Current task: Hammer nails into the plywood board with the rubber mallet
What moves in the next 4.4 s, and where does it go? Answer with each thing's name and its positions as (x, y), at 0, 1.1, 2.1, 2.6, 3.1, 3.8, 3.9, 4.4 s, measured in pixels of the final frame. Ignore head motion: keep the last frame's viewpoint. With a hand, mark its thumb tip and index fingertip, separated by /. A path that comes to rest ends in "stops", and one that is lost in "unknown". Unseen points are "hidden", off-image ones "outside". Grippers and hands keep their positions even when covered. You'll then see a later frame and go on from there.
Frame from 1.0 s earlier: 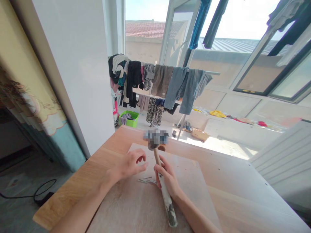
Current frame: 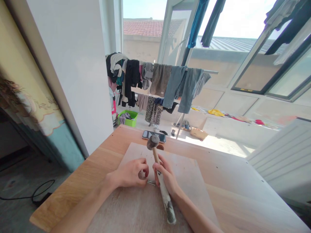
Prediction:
rubber mallet: (160, 176) (161, 175) (162, 175) (163, 172) (165, 177) (164, 180) stops
metal nail: (147, 179) (149, 168) (147, 149) (148, 148) (147, 153) stops
left hand: (143, 182)/(145, 179) (146, 168)/(145, 169) (147, 149)/(144, 150) (147, 150)/(147, 149) (148, 152)/(148, 152) (147, 155)/(149, 150) stops
right hand: (154, 163)/(152, 156) (155, 162)/(153, 155) (156, 162)/(155, 155) (158, 159)/(157, 158) (158, 164)/(156, 158) (159, 168)/(155, 156) stops

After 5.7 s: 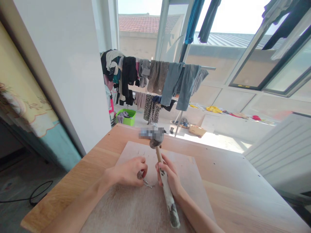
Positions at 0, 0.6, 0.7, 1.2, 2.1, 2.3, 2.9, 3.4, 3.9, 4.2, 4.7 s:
rubber mallet: (163, 175) (164, 174) (165, 174) (164, 175) (162, 180) (162, 181) (162, 181) (161, 181) (165, 177) (165, 176) (169, 176)
metal nail: (144, 180) (150, 150) (150, 149) (149, 151) (149, 154) stops
metal nail: hidden hidden hidden hidden hidden hidden hidden hidden hidden (147, 180) (159, 147)
left hand: (141, 182)/(144, 180) (148, 155)/(152, 151) (149, 151)/(151, 150) (148, 152)/(149, 153) (149, 155)/(152, 148) (148, 155)/(152, 145) (149, 156)/(152, 146) (148, 155)/(152, 147) (147, 158)/(148, 154) (140, 181)/(145, 180) (155, 153)/(161, 150)
right hand: (159, 163)/(156, 154) (160, 162)/(157, 153) (161, 161)/(157, 153) (161, 162)/(157, 153) (159, 166)/(157, 162) (159, 166)/(157, 161) (158, 166)/(156, 162) (158, 167)/(156, 163) (162, 164)/(161, 159) (163, 162)/(162, 159) (167, 160)/(167, 157)

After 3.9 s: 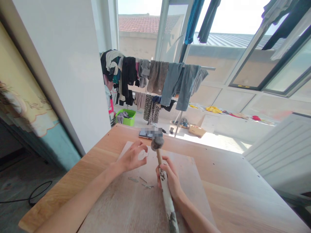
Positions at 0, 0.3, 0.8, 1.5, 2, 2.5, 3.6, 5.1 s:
rubber mallet: (163, 178) (164, 177) (167, 177) (167, 177) (170, 183) (168, 184) (176, 182) (177, 182)
metal nail: hidden (145, 181) (158, 147) (156, 154) (154, 154) (153, 155) (154, 157) hidden
metal nail: hidden hidden hidden hidden hidden hidden (154, 187) (159, 156)
left hand: (145, 158)/(147, 154) (139, 182)/(143, 181) (154, 154)/(160, 151) (153, 156)/(155, 157) (152, 156)/(158, 145) (150, 156)/(159, 143) (153, 182)/(159, 183) (159, 158)/(160, 159)
right hand: (160, 164)/(159, 160) (161, 163)/(160, 159) (166, 161)/(166, 157) (166, 161)/(165, 157) (166, 168)/(166, 165) (163, 170)/(164, 166) (173, 166)/(172, 163) (174, 166)/(173, 163)

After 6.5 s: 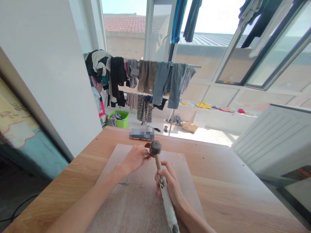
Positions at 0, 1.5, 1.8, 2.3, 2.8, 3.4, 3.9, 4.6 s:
rubber mallet: (163, 183) (182, 183) (180, 184) (180, 184) (179, 185) (177, 188) (176, 188) (178, 186)
left hand: (150, 158)/(152, 159) (158, 161)/(163, 159) (157, 155)/(158, 157) (158, 159)/(158, 160) (156, 159)/(160, 153) (155, 159)/(160, 153) (154, 159)/(159, 156) (155, 164)/(159, 154)
right hand: (159, 170)/(160, 166) (177, 166)/(178, 163) (175, 168)/(176, 164) (174, 168)/(176, 164) (174, 170)/(174, 165) (172, 174)/(171, 169) (170, 175)/(170, 170) (173, 172)/(173, 167)

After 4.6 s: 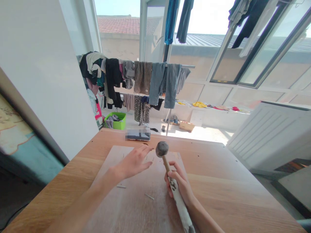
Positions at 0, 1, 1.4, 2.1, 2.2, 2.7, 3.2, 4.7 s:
rubber mallet: (173, 184) (178, 182) (179, 182) (179, 182) (179, 182) (174, 186) (174, 185) (184, 185)
metal nail: (121, 187) (162, 154) (164, 156) (161, 156) (161, 156) (159, 158) (160, 159) hidden
metal nail: (150, 197) (150, 197) (150, 197) (150, 197) (150, 197) (150, 197) (150, 197) (169, 160)
left hand: (150, 164)/(154, 153) (157, 158)/(163, 159) (162, 160)/(165, 158) (159, 160)/(164, 155) (159, 160)/(164, 154) (159, 160)/(164, 152) (159, 161)/(164, 153) (169, 162)/(172, 161)
right hand: (168, 171)/(168, 166) (174, 165)/(174, 162) (174, 166)/(174, 162) (174, 166)/(175, 163) (174, 166)/(175, 163) (170, 172)/(170, 168) (170, 172)/(170, 168) (181, 165)/(181, 164)

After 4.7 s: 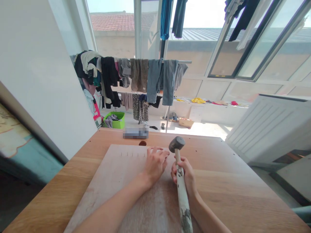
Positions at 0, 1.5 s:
left hand: (167, 158)/(170, 157) (165, 158)/(167, 150)

